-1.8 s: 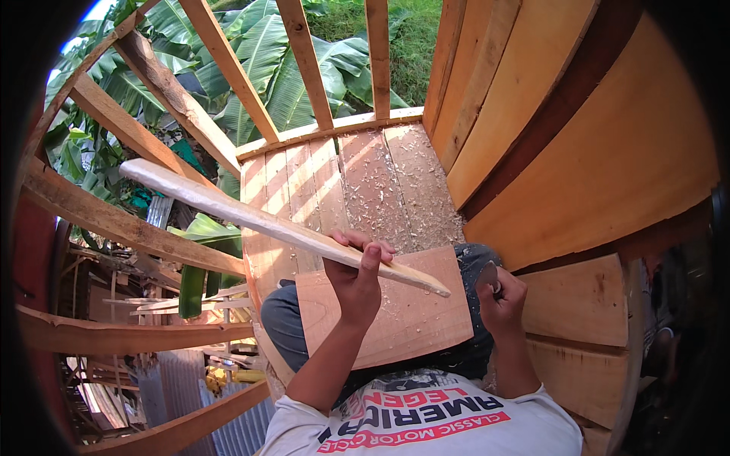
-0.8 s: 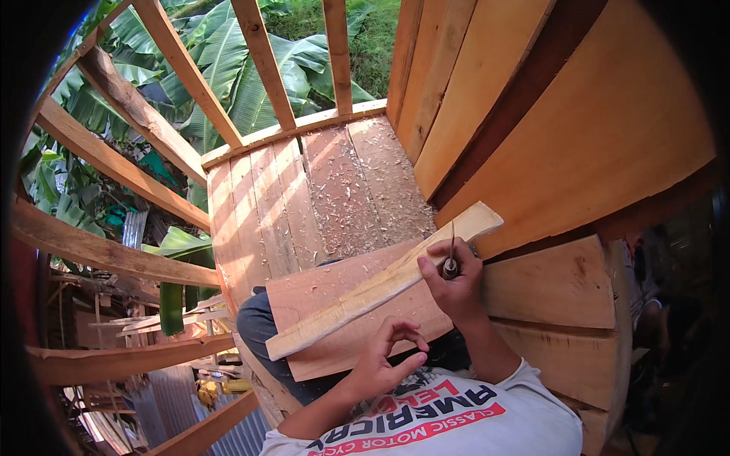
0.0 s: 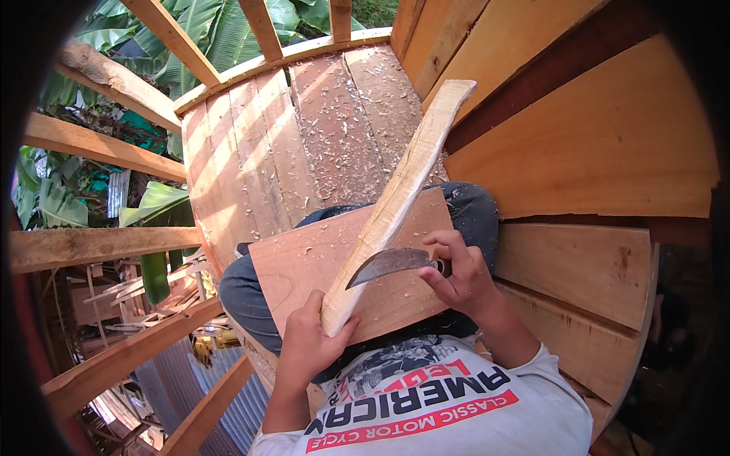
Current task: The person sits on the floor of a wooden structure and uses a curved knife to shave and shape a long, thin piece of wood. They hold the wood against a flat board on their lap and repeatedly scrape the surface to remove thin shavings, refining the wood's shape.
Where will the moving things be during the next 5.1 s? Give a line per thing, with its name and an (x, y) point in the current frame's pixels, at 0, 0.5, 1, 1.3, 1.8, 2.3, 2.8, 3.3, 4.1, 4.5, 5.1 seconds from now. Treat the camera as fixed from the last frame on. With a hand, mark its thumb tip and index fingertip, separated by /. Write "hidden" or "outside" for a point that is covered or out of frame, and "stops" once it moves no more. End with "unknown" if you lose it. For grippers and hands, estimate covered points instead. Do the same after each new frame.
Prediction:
long thin pale wood piece: (396, 203) (396, 193) (406, 191) (402, 198) (411, 196) (417, 200) (390, 197) (393, 203) (402, 197) (395, 200) (426, 208)
curved knife: (413, 260) (432, 241) (427, 251) (424, 243) (429, 242) (426, 235) (410, 238) (435, 214) (397, 281) (439, 199) (402, 299)
left hand: (356, 319)/(333, 308) (373, 320)/(337, 307) (383, 331)/(350, 316) (382, 331)/(348, 317) (387, 333)/(352, 320) (383, 327)/(352, 312) (374, 322)/(344, 309) (376, 330)/(346, 318) (384, 325)/(356, 315) (383, 333)/(364, 320) (397, 346)/(388, 328)
right hand: (417, 267)/(430, 236) (428, 254)/(459, 251) (424, 264)/(456, 259) (422, 267)/(454, 261) (422, 262)/(452, 256) (428, 232)/(453, 237) (407, 255)/(431, 258) (435, 234)/(445, 237) (399, 290)/(427, 280) (432, 222)/(448, 233) (417, 277)/(438, 270)

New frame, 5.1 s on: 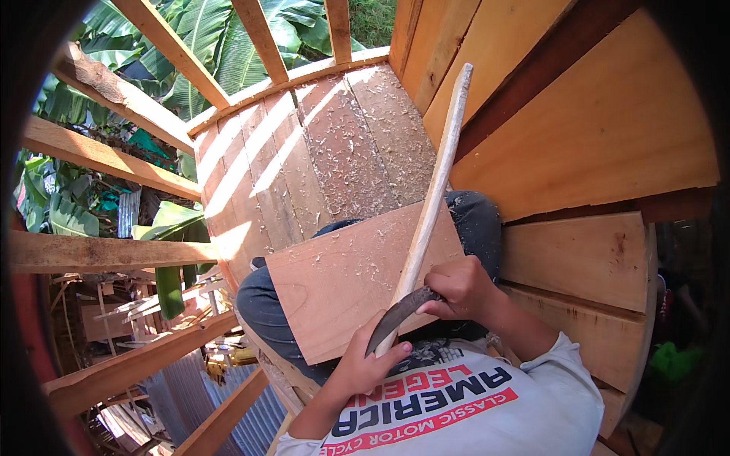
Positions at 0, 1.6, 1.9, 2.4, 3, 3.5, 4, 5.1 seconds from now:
long thin pale wood piece: (429, 217) (424, 235) (426, 231) (410, 230) (399, 229) (400, 237) (390, 215) (399, 204)
curved knife: (411, 303) (415, 267) (404, 273) (401, 268) (429, 138) (428, 168) (454, 147) (470, 164)
left hand: (408, 348)/(399, 333) (401, 360)/(394, 351) (390, 368)/(383, 355) (371, 370)/(373, 356) (365, 366)/(363, 351) (365, 365)/(363, 351) (368, 345)/(355, 333) (374, 336)/(350, 323)
right hand: (424, 281)/(443, 274) (432, 227)/(456, 230) (427, 229)/(449, 233) (425, 195)/(451, 206) (421, 196)/(445, 201) (422, 182)/(447, 190) (454, 163)/(470, 191) (454, 217)/(468, 224)

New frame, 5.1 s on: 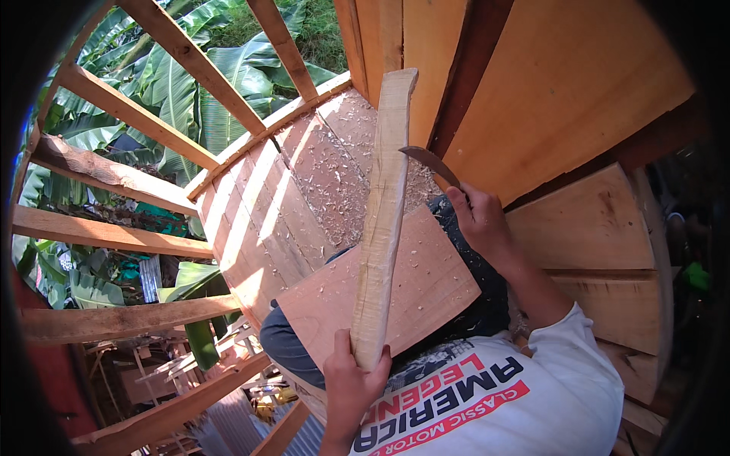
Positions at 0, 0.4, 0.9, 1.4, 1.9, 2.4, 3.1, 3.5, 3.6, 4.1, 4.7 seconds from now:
long thin pale wood piece: (383, 222) (377, 224) (374, 224) (371, 227) (371, 208) (389, 219) (386, 233) (377, 230) (377, 229) (373, 233) (348, 246)
curved knife: (439, 168) (397, 303) (394, 284) (403, 279) (422, 239) (424, 227) (446, 198) (415, 258) (414, 254) (414, 246) (399, 229)
right hand: (434, 223)/(453, 225) (411, 278)/(432, 264) (411, 260)/(432, 254) (426, 245)/(441, 244) (433, 243)/(446, 241) (428, 243)/(439, 239) (455, 215)/(462, 214) (429, 246)/(441, 249) (430, 241)/(440, 243) (434, 238)/(436, 236) (414, 241)/(420, 238)

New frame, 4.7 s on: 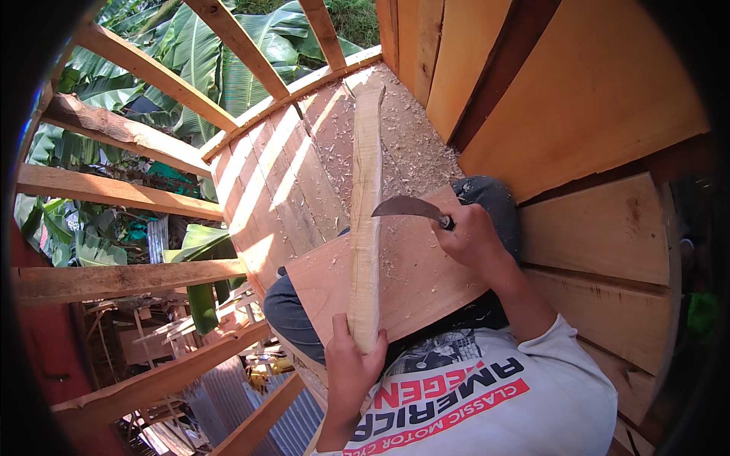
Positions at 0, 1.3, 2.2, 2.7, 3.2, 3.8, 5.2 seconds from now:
long thin pale wood piece: (365, 219) (392, 229) (394, 230) stops
curved knife: (420, 207) (422, 238) (407, 259) (418, 236) (410, 262) (416, 239) (407, 275)
left hand: (383, 333)/(358, 322) (397, 322)/(380, 310) stops
right hand: (435, 221)/(440, 219) (439, 244)/(450, 239) (423, 263)/(444, 262) (429, 251)/(452, 252) (424, 270)/(450, 270) (430, 257)/(449, 258) (426, 261)/(446, 260)

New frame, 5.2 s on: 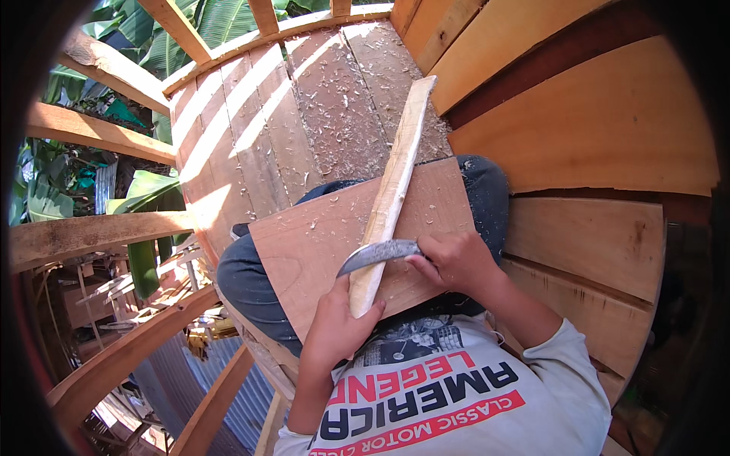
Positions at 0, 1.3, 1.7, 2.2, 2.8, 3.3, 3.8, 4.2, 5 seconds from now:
long thin pale wood piece: (390, 197) (387, 193) (383, 194) (387, 198) (391, 195) (384, 194) (374, 195) stops
curved knife: (392, 250) (412, 206) (416, 196) (395, 232) (403, 214) (420, 195) (378, 239) (412, 172) (414, 171)
left hand: (381, 304)/(361, 284) (380, 302)/(360, 281) (378, 303)/(360, 284) (379, 305)/(361, 285) (381, 305)/(362, 283) (376, 303)/(359, 289) (361, 298)/(354, 290) (355, 302)/(356, 299) (359, 302)/(355, 303)
right hand: (418, 237)/(437, 239) (423, 234)/(442, 234) (426, 226)/(441, 225) (419, 237)/(431, 234) (426, 228)/(438, 231) (435, 230)/(441, 219) (409, 236)/(425, 238) (421, 211)/(431, 211) (426, 204)/(436, 211)

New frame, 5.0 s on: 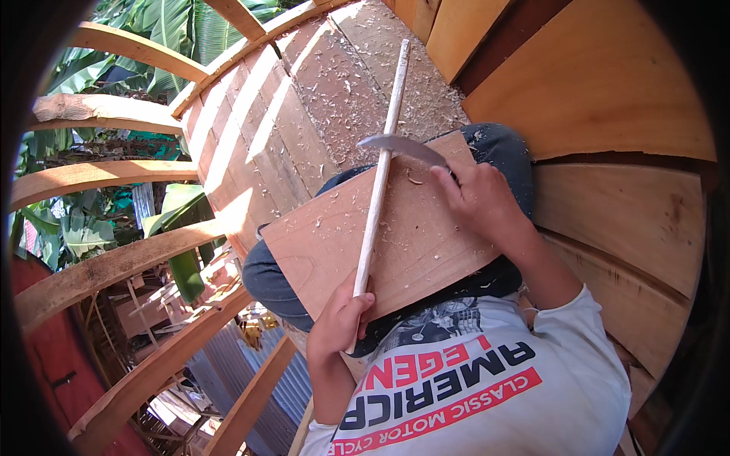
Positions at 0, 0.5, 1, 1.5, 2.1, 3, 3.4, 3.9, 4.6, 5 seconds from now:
long thin pale wood piece: (381, 180) (353, 159) (207, 213) (165, 287) (209, 217) (398, 98) (354, 76) (425, 99) (289, 252) (369, 252)
curved knife: (417, 150) (437, 167) (471, 161) (515, 159) (496, 159) (463, 22) (409, 154) (465, 24) (520, 127) (545, 110)
flat rectangular plywood board: (379, 230) (379, 230) (386, 229) (396, 233) (390, 228) stops
left hand: (372, 293)/(373, 293) (361, 305)/(356, 287) (287, 291)/(284, 282) (275, 328)/(272, 313) (319, 311)/(304, 292) (420, 305)/(410, 284) (407, 282)/(399, 258) (438, 306)/(429, 284) (466, 177)/(435, 162) (499, 279)/(491, 235)
right hand: (434, 185)/(448, 190) (452, 192)/(462, 189) (479, 189)/(487, 184) (510, 193)/(511, 196) (493, 182)/(498, 185) (470, 34)/(478, 50) (422, 125)/(444, 138) (465, 55)/(475, 70) (490, 165)/(468, 169) (502, 136)/(496, 156)

